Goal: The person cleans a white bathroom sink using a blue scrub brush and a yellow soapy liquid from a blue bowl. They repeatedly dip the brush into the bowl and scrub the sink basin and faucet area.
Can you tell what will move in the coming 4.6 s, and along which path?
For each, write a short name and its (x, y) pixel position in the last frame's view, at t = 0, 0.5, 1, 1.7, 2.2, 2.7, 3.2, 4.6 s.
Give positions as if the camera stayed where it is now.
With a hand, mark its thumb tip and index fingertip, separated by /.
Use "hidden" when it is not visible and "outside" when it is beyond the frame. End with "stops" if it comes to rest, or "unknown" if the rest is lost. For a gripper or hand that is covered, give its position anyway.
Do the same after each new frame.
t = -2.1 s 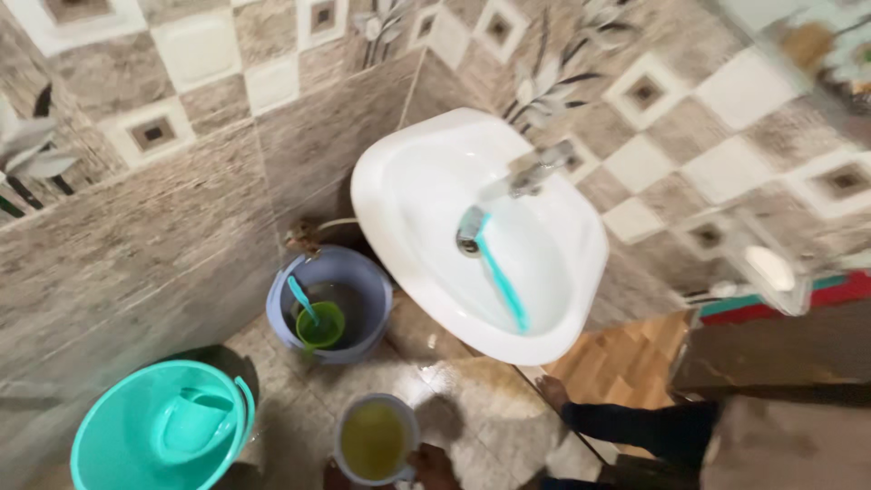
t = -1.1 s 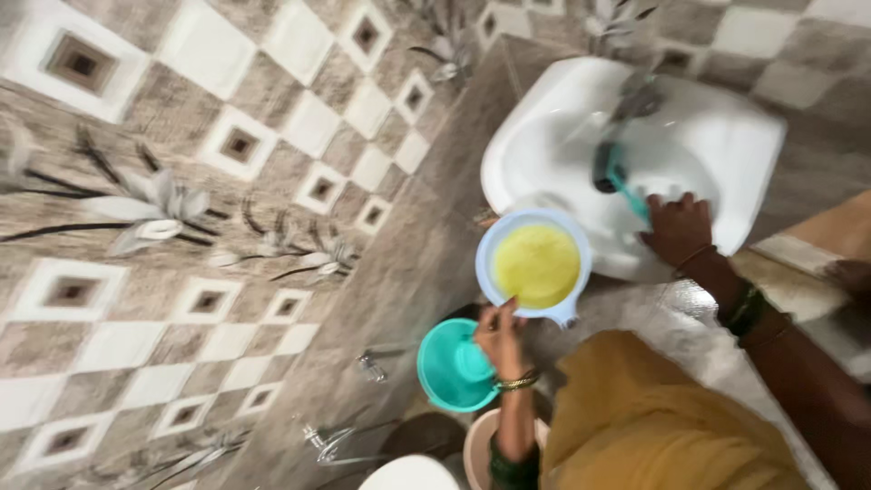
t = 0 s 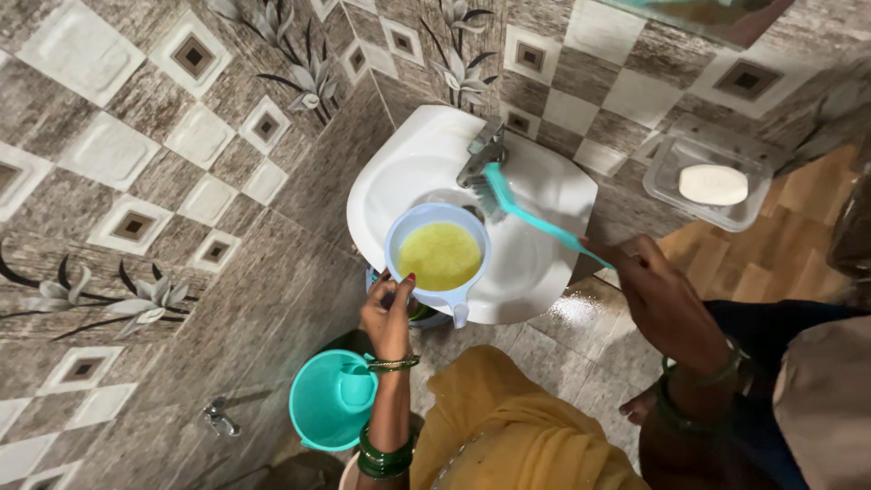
light blue plastic bowl with handle: (437, 250) (443, 252) (420, 254) (423, 239) (428, 233) (417, 241) stops
turquoise scrub brush: (533, 220) (450, 275) (386, 281) (387, 262) (477, 193) (484, 179) (475, 179) (473, 178)
left hand: (408, 281)/(408, 292) (414, 282)/(409, 298) (394, 283)/(390, 300) (400, 268)/(396, 276) (405, 261)/(399, 268) (391, 271)/(382, 276) (393, 270)/(386, 278) (397, 275)/(389, 281)
right hand: (615, 276)/(582, 238) (534, 286)/(494, 269) (460, 293)/(449, 268) (478, 279)/(471, 260) (524, 216)/(523, 201) (534, 206)/(527, 188) (527, 207)/(521, 187) (523, 207)/(520, 188)

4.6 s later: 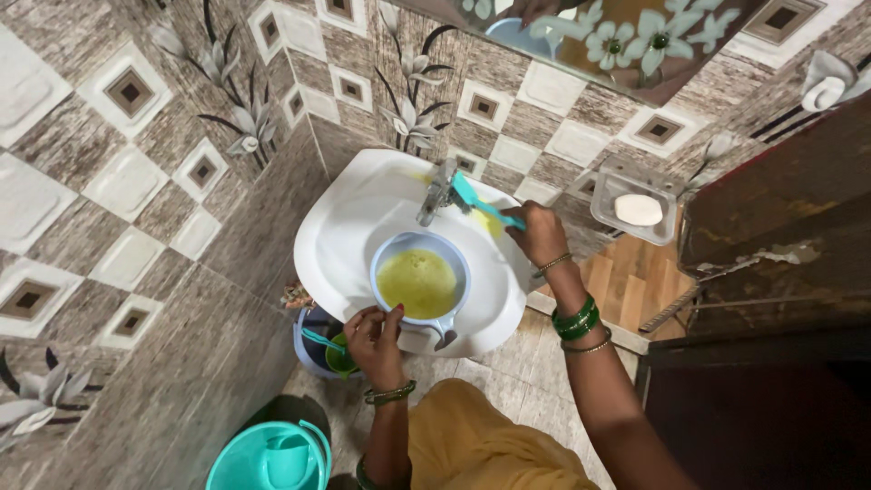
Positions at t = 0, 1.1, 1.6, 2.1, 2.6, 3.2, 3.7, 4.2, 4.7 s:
light blue plastic bowl with handle: (421, 276) (415, 282) (426, 277) (435, 278) (408, 282) (407, 284) (412, 284) (401, 287) (393, 292)
turquoise scrub brush: (485, 207) (514, 236) (511, 235) (515, 245) (508, 249) (508, 221) (506, 231) (499, 245) (471, 242)
left hand: (399, 311)/(390, 318) (396, 315)/(389, 322) (407, 307)/(394, 312) (412, 304)/(404, 312) (391, 314)/(387, 324) (387, 323)/(378, 331) (390, 322)/(384, 328) (377, 326)/(372, 333) (370, 329)/(363, 335)
right hand: (511, 233)/(507, 215) (533, 257)/(528, 239) (531, 256)/(524, 239) (537, 269)/(530, 249) (532, 274)/(525, 253) (529, 248)/(520, 230) (533, 251)/(527, 233) (524, 270)/(519, 256) (500, 273)/(490, 260)

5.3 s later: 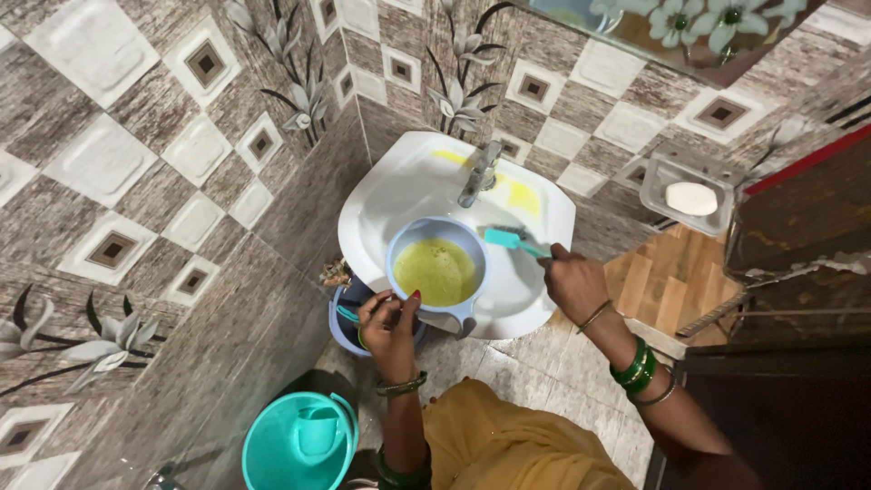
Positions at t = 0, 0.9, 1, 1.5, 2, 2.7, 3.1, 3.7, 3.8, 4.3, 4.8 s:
light blue plastic bowl with handle: (437, 265) (373, 256) (372, 256) (378, 252) stops
turquoise scrub brush: (523, 245) (445, 250) (434, 233) (439, 221) (479, 230) (453, 217) (488, 225) (487, 235) (498, 245) (457, 273) (446, 231)
left hand: (416, 299)/(407, 304) (351, 291)/(347, 300) (351, 291)/(347, 299) (356, 287)/(354, 295) stops
right hand: (548, 271)/(539, 264) (458, 262)/(455, 251) (461, 253)/(458, 241) (463, 239)/(461, 229) (503, 247)/(495, 240) (479, 249)/(470, 237) (512, 259)/(506, 246) (509, 251)/(504, 244) (521, 259)/(520, 252) (469, 270)/(467, 266) (463, 255)/(461, 246)

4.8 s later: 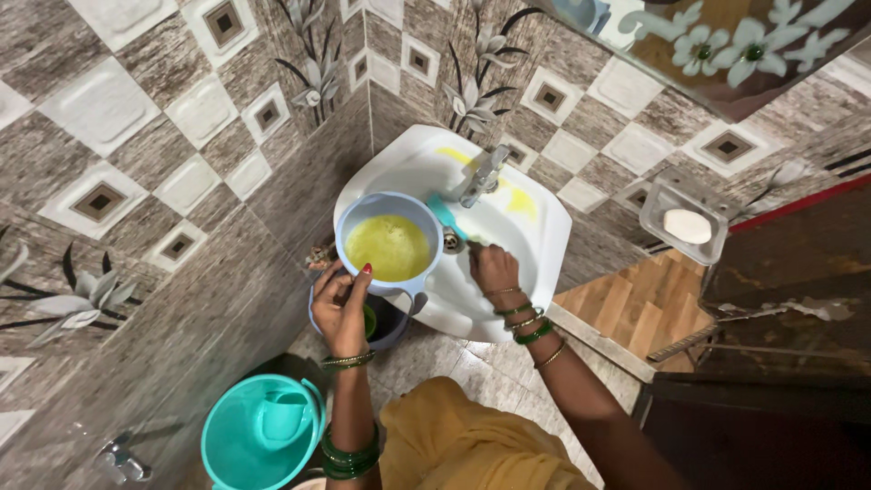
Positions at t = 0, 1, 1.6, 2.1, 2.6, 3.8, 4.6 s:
turquoise scrub brush: (455, 229) (492, 237) (494, 239) (507, 236) (492, 245) (493, 269) (492, 229)
right hand: (469, 255)/(468, 246) (513, 258)/(510, 254) (512, 265)/(509, 264) (524, 253)/(523, 253) (503, 266)/(503, 263) (519, 274)/(513, 268) (515, 253)/(500, 239)

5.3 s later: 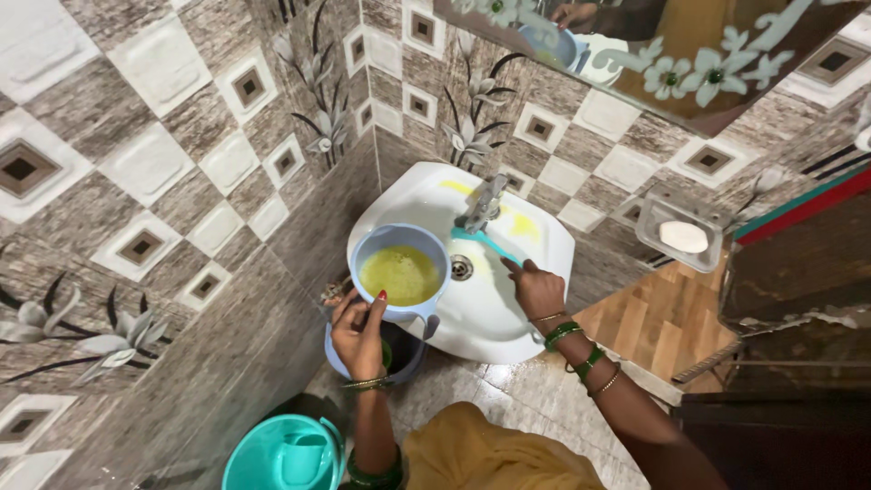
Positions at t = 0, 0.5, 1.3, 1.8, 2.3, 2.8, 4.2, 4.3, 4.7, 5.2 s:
turquoise scrub brush: (490, 244) (449, 247) (441, 187) (450, 189) (444, 202) (464, 190) (415, 162) (397, 178) (397, 196) (460, 193)
right hand: (509, 274)/(499, 258) (472, 277)/(462, 253) (457, 205)/(461, 209) (462, 209)/(465, 212) (458, 233)/(460, 227) (461, 220)/(458, 225) (432, 172)/(434, 173) (422, 185)/(419, 184) (431, 199)/(421, 189) (474, 206)/(476, 207)

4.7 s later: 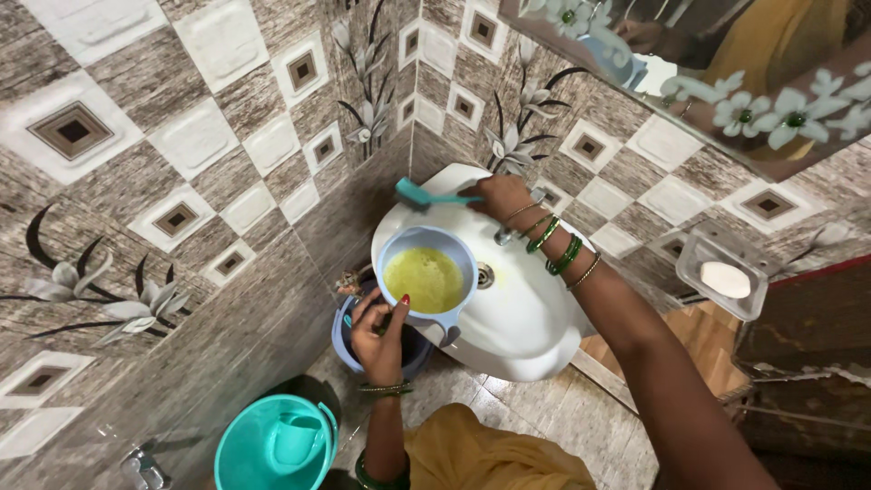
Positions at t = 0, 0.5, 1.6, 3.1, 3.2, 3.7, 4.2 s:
light blue plastic bowl with handle: (426, 274) (429, 276) (436, 276) (516, 324) (516, 322) (513, 323) (507, 324)
turquoise scrub brush: (437, 199) (501, 205) (491, 204) (580, 250) (580, 245) (578, 251) (575, 256)
left hand: (404, 303)/(399, 308) (406, 307)/(400, 311) (412, 308)/(408, 312) (484, 348)/(475, 354) (484, 349)/(476, 355) (481, 352)/(473, 358) (476, 352)/(467, 354)
right hand: (471, 207)/(462, 196) (515, 220)/(516, 221) (500, 221)/(505, 225) (605, 278)/(602, 264) (602, 275)/(600, 261) (596, 289)/(597, 274) (591, 291)/(591, 275)

